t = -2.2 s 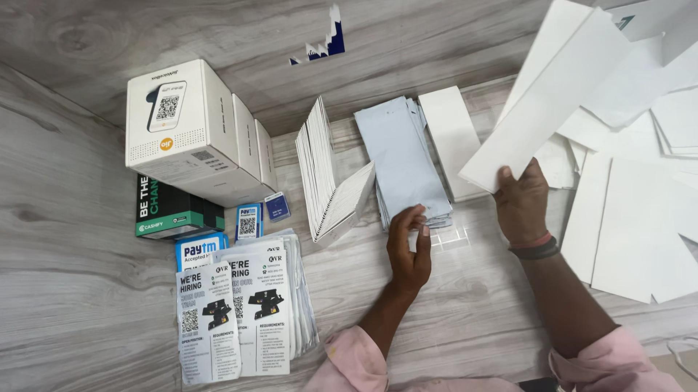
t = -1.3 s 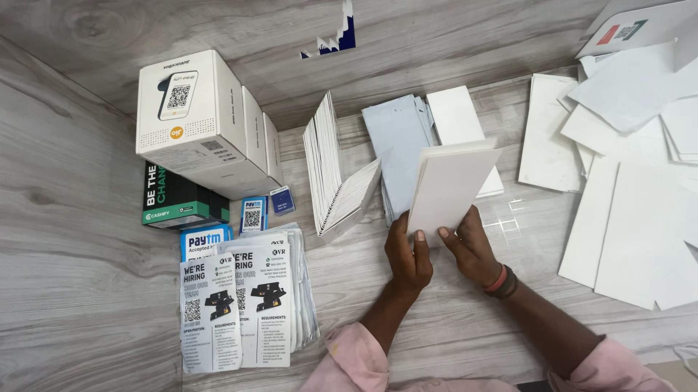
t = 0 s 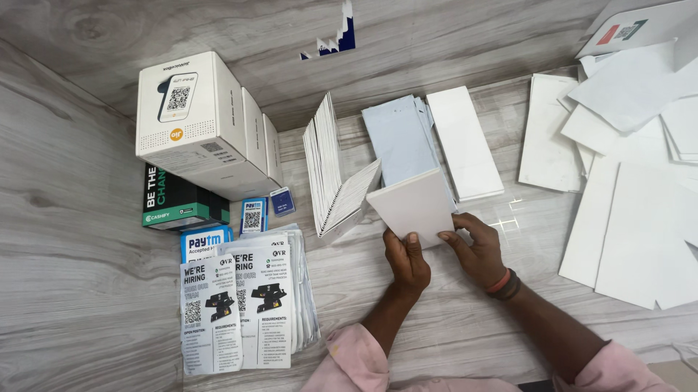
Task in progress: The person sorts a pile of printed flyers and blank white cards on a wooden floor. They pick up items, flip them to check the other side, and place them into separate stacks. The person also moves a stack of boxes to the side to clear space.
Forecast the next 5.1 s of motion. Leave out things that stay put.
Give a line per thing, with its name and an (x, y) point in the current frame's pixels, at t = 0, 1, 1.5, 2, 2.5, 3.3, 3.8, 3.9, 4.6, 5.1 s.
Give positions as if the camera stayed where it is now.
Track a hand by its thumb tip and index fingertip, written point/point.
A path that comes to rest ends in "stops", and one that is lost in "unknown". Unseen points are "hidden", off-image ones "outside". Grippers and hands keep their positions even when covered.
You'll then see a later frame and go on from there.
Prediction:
bunch of blank white cards: (414, 207) (482, 155) (469, 147) (463, 143) (463, 125) (464, 132) stops
bunch of blank white cards: (551, 133) (551, 133) (551, 133) (551, 133) (551, 133) (570, 103) (548, 100) (551, 97) (486, 131) (455, 211)
left hand: (413, 236)/(406, 218) (425, 234)/(422, 223) (426, 232)/(427, 222) (428, 230)/(433, 225) (429, 231)/(439, 227) (431, 236)/(441, 234) (431, 234)/(441, 233) (431, 234)/(442, 233) (434, 233)/(438, 220) (430, 244)/(430, 229)
right hand: (443, 234)/(445, 217) (491, 163)/(491, 151) (487, 158)/(498, 143) (450, 175)/(479, 139) (447, 165)/(477, 139) (514, 161)/(553, 147) (533, 150)/(548, 149) (544, 148)/(554, 148) (542, 165)/(523, 158) (461, 240)/(460, 231)

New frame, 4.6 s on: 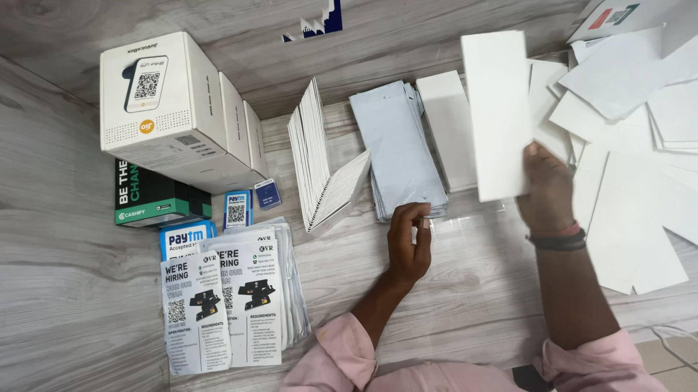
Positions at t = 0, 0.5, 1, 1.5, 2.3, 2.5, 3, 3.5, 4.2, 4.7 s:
bunch of blank white cards: (498, 115) (440, 194) (450, 200) (463, 218) (475, 135) (469, 135) (454, 126) (453, 129) (454, 125) (453, 132)
left hand: (425, 219)/(429, 207) (421, 231)/(420, 216) (417, 238)/(418, 229) (420, 238)/(418, 231) (420, 238)/(420, 223) (420, 238)/(421, 224) (419, 237)/(424, 232) (418, 237)/(424, 232) (422, 237)/(428, 234) (423, 240)/(429, 236)
right hand: (533, 149)/(513, 142) (452, 226)/(450, 217) (454, 231)/(453, 222) (456, 232)/(457, 224) (499, 173)/(498, 162) (495, 167)/(494, 158) (484, 157)/(489, 144) (470, 156)/(488, 133) (442, 171)/(480, 139) (485, 179)/(523, 148)

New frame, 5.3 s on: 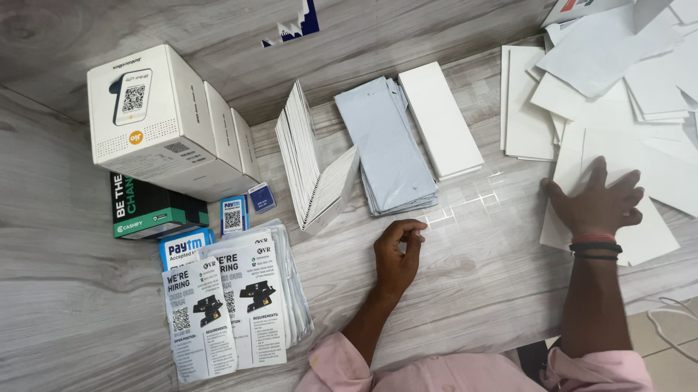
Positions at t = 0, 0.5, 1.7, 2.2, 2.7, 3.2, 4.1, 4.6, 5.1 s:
bunch of blank white cards: (602, 191) (595, 179) (465, 190) (450, 202) (461, 219) (461, 205) (437, 151) (447, 121) (440, 117)
left hand: (417, 231)/(423, 226) (416, 230)/(421, 225) (417, 229)/(408, 205) (412, 226)/(409, 216) (413, 229)/(415, 217) (410, 229)/(415, 214) (417, 224)/(416, 212) (410, 224)/(415, 217) (412, 227)/(417, 220)
right hand: (543, 186)/(602, 162) (562, 181)/(597, 171) (493, 201)/(484, 184) (456, 216)/(458, 192) (454, 219)/(445, 212) (452, 218)/(451, 208) (469, 205)/(468, 183) (482, 152)/(479, 138) (468, 152)/(482, 133)

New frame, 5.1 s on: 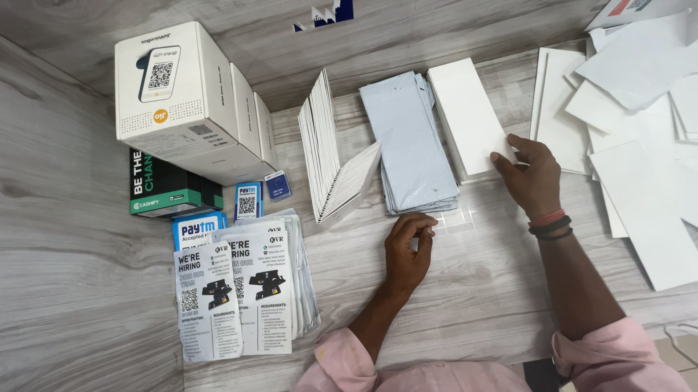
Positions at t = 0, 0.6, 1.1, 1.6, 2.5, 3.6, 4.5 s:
bunch of blank white cards: (470, 118) (476, 113) (471, 113) (480, 110) (509, 101) stops
bunch of blank white cards: (645, 213) (645, 213) (645, 213) (645, 213) (652, 213) (634, 144) (522, 167)
right hand: (494, 156)/(511, 138) (470, 169)/(501, 144) (458, 178)/(502, 143) (457, 175)/(499, 143) (585, 167)/(639, 163) (642, 169)/(645, 168) (534, 178)/(557, 158)

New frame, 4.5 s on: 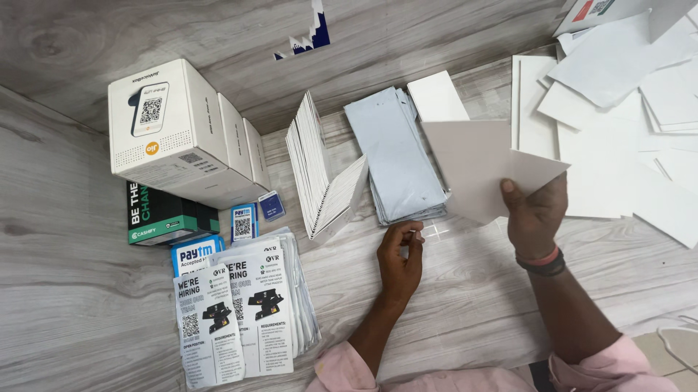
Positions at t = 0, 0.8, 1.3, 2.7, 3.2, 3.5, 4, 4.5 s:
bunch of blank white cards: (491, 171) (490, 179) (466, 213) (433, 203) (396, 177) (454, 142) (460, 139) (455, 131)
left hand: (418, 234)/(420, 223) (426, 237)/(416, 210) (423, 241)/(416, 218) (405, 231)/(406, 222) (408, 228)/(396, 209) (416, 230)/(415, 215) (417, 231)/(418, 219) (416, 231)/(418, 221)
right hand: (509, 180)/(529, 159) (491, 203)/(506, 180) (471, 228)/(470, 207) (436, 226)/(436, 209) (451, 214)/(446, 201) (480, 187)/(479, 176) (488, 178)/(495, 167) (487, 166)/(497, 158)

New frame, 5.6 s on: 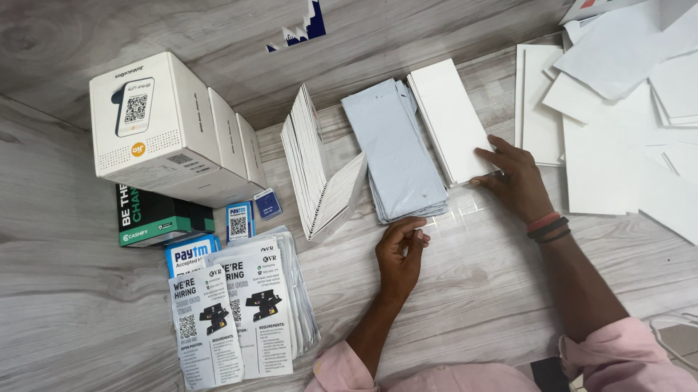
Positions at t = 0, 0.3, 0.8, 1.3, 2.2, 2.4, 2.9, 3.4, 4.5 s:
bunch of blank white cards: (600, 163) (600, 163) (600, 163) (600, 163) (600, 163) (600, 163) (594, 158) (581, 157) (589, 149)
left hand: (421, 232)/(425, 223) (422, 233)/(426, 223) (424, 233)/(427, 223) (435, 239)/(442, 230) (442, 239)/(449, 232) stops
right hand: (472, 182)/(476, 150) (470, 182)/(475, 151) (467, 181)/(473, 151) (467, 180)/(473, 151) (482, 168)/(496, 139) (513, 153)/(529, 128) (550, 155)/(598, 137) (540, 165)/(585, 144) (584, 171)/(590, 176)

